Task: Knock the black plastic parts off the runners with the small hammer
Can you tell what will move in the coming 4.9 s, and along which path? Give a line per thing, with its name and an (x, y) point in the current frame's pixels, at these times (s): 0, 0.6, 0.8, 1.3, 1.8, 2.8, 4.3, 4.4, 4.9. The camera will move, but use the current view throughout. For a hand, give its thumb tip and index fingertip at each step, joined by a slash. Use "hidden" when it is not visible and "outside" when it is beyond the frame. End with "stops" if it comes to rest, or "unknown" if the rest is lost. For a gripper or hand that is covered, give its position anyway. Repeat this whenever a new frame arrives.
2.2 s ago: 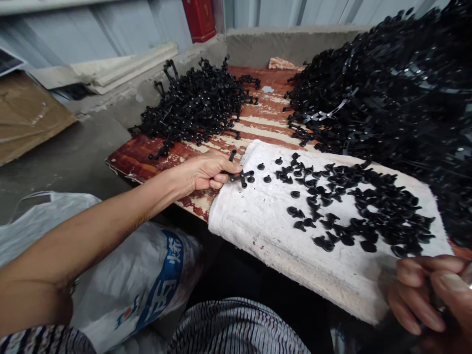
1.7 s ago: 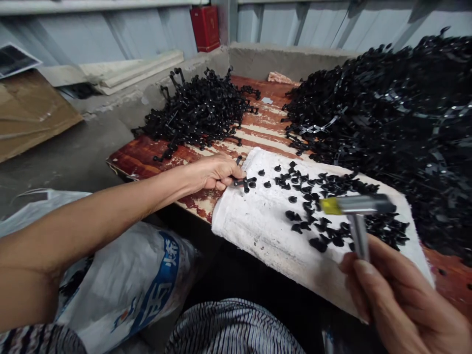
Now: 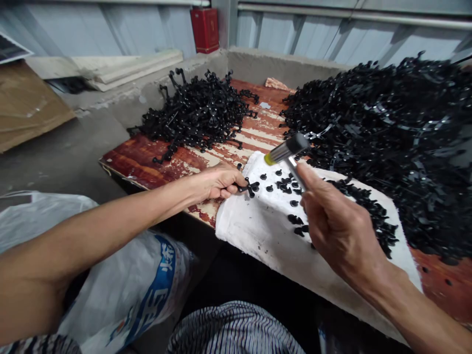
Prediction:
small hammer with yellow tip: (297, 174) (329, 179) (335, 184) (336, 187) (335, 189) (318, 190) (312, 178) stops
black plastic runner: (243, 186) (255, 165) (258, 164) stops
left hand: (244, 187)/(241, 179) (255, 167)/(251, 157) (259, 164)/(255, 156) (259, 166)/(256, 157) stops
right hand: (301, 204)/(282, 174) (331, 196)/(321, 168) (338, 200)/(331, 174) (337, 204)/(331, 178) (338, 206)/(331, 182) (324, 207)/(314, 183) (319, 195)/(307, 168) stops

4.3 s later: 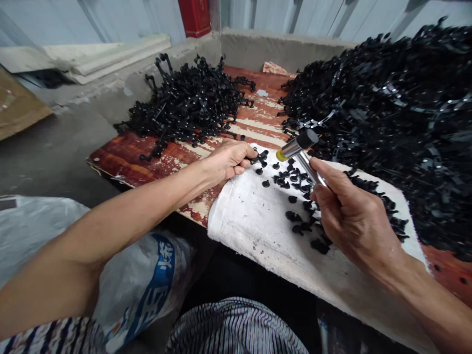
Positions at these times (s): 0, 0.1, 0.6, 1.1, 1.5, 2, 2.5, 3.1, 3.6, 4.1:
small hammer with yellow tip: (311, 172) (311, 172) (308, 173) (301, 166) (306, 157) (285, 169) (305, 162) (337, 165) (346, 226) (343, 225)
black plastic runner: (254, 158) (255, 158) (253, 160) (252, 161) (253, 162) (253, 160) (253, 162) (248, 159) (256, 197) (255, 196)
left hand: (255, 157)/(250, 152) (255, 157)/(249, 153) (254, 159)/(249, 154) (252, 159)/(247, 153) (253, 160)/(243, 152) (253, 160)/(246, 153) (253, 161)/(247, 155) (255, 155)/(252, 153) (264, 186)/(254, 198) (263, 185)/(253, 196)
right hand: (319, 191)/(305, 160) (318, 192)/(305, 161) (316, 191)/(306, 164) (310, 187)/(294, 157) (313, 182)/(298, 150) (303, 185)/(288, 160) (304, 186)/(288, 158) (342, 190)/(327, 157) (349, 244)/(335, 218) (348, 246)/(336, 217)

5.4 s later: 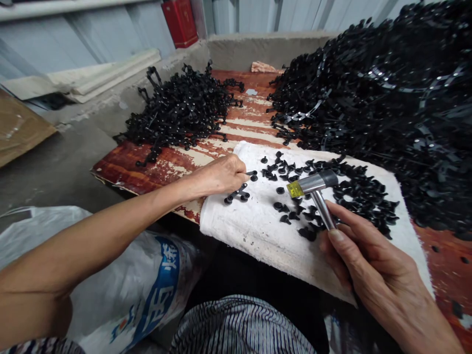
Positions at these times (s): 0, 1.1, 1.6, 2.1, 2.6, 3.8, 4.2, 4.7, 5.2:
small hammer with yellow tip: (324, 213) (297, 163) (280, 180) (301, 193) (336, 172) (350, 184) (330, 193) (328, 204) (333, 201)
black plastic runner: (240, 191) (242, 190) (254, 212) (270, 207) (268, 222) (272, 222) (269, 221) stops
left hand: (243, 178)/(232, 182) (245, 180)/(235, 185) (267, 198)/(251, 205) (266, 193)/(254, 207) (276, 213)/(264, 222) (276, 212)/(262, 223) (274, 211)/(257, 222) (272, 212)/(258, 220) (274, 216)/(254, 220)
right hand: (330, 234)/(321, 206) (301, 195)/(281, 163) (267, 190)/(279, 194) (284, 203)/(288, 210) (339, 177)/(316, 181) (352, 180)/(324, 179) (330, 202)/(313, 199) (359, 249)/(327, 204) (355, 246)/(332, 198)

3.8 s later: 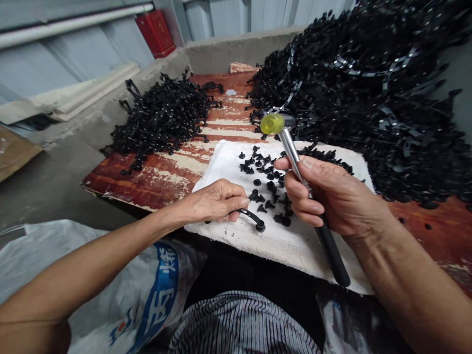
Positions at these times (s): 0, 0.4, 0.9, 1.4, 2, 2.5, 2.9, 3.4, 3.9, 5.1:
small hammer with yellow tip: (297, 167) (285, 178) (285, 188) (287, 185) (323, 192) (321, 192) (320, 191) (318, 190) (316, 188) (332, 192)
black plastic runner: (246, 212) (242, 211) (242, 210) (241, 208) (208, 142) hidden hidden hidden hidden hidden
black plastic runner: hidden hidden hidden hidden hidden hidden (259, 112) (281, 207) (233, 182) (241, 175)
left hand: (249, 203)/(237, 215) (247, 202)/(230, 213) (246, 203)/(230, 211) (247, 206)/(228, 212) (206, 135)/(197, 139) (260, 135)/(265, 129) (253, 126)/(252, 125) (285, 220)/(283, 206) (248, 188)/(239, 182) (244, 178)/(241, 175)
right hand: (294, 163)/(279, 166) (283, 185)/(274, 185) (313, 225)/(284, 189) (311, 224)/(283, 182) (323, 205)/(316, 187) unknown

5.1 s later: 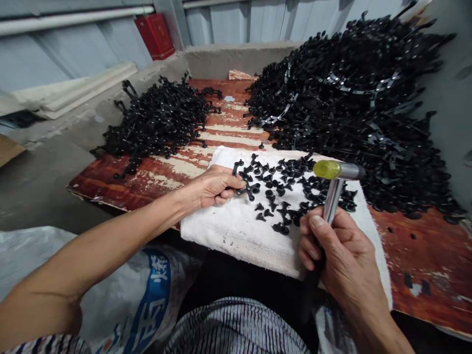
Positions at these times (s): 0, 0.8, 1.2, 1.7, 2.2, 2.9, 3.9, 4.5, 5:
small hammer with yellow tip: (331, 205) (301, 202) (285, 183) (274, 186) (324, 186) (329, 203) (329, 203) (329, 203) (313, 195)
black plastic runner: (241, 183) (243, 185) (241, 183) (242, 186) (240, 196) (250, 202) stops
left hand: (244, 186)/(241, 184) (243, 186)/(235, 177) (243, 186)/(236, 181) (243, 187)/(235, 183) (249, 183)/(241, 192) (261, 194)/(250, 202) (263, 194)/(250, 200) (263, 194)/(248, 200) (259, 192)/(245, 197)
right hand: (310, 213)/(311, 220) (303, 218)/(294, 200) (306, 218)/(288, 179) (303, 216)/(280, 183) (326, 202)/(319, 177) (330, 213)/(324, 194) (331, 214)/(325, 193) (332, 216)/(326, 194) (315, 216)/(303, 186)

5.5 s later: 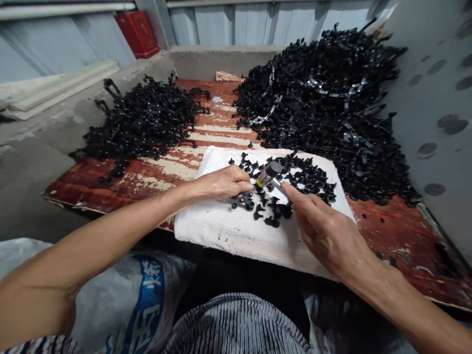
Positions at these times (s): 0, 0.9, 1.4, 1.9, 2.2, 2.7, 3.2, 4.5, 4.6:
small hammer with yellow tip: (289, 196) (273, 208) (273, 199) (296, 200) (289, 197) (311, 215) (289, 215) (314, 258) outside
black plastic runner: (243, 199) (217, 188) (213, 191) (243, 231) (268, 215) (278, 212) (259, 234) (225, 213) (222, 207)
left hand: (251, 189)/(238, 194) (226, 188)/(212, 187) (219, 193)/(206, 191) (244, 236)/(242, 235) unknown

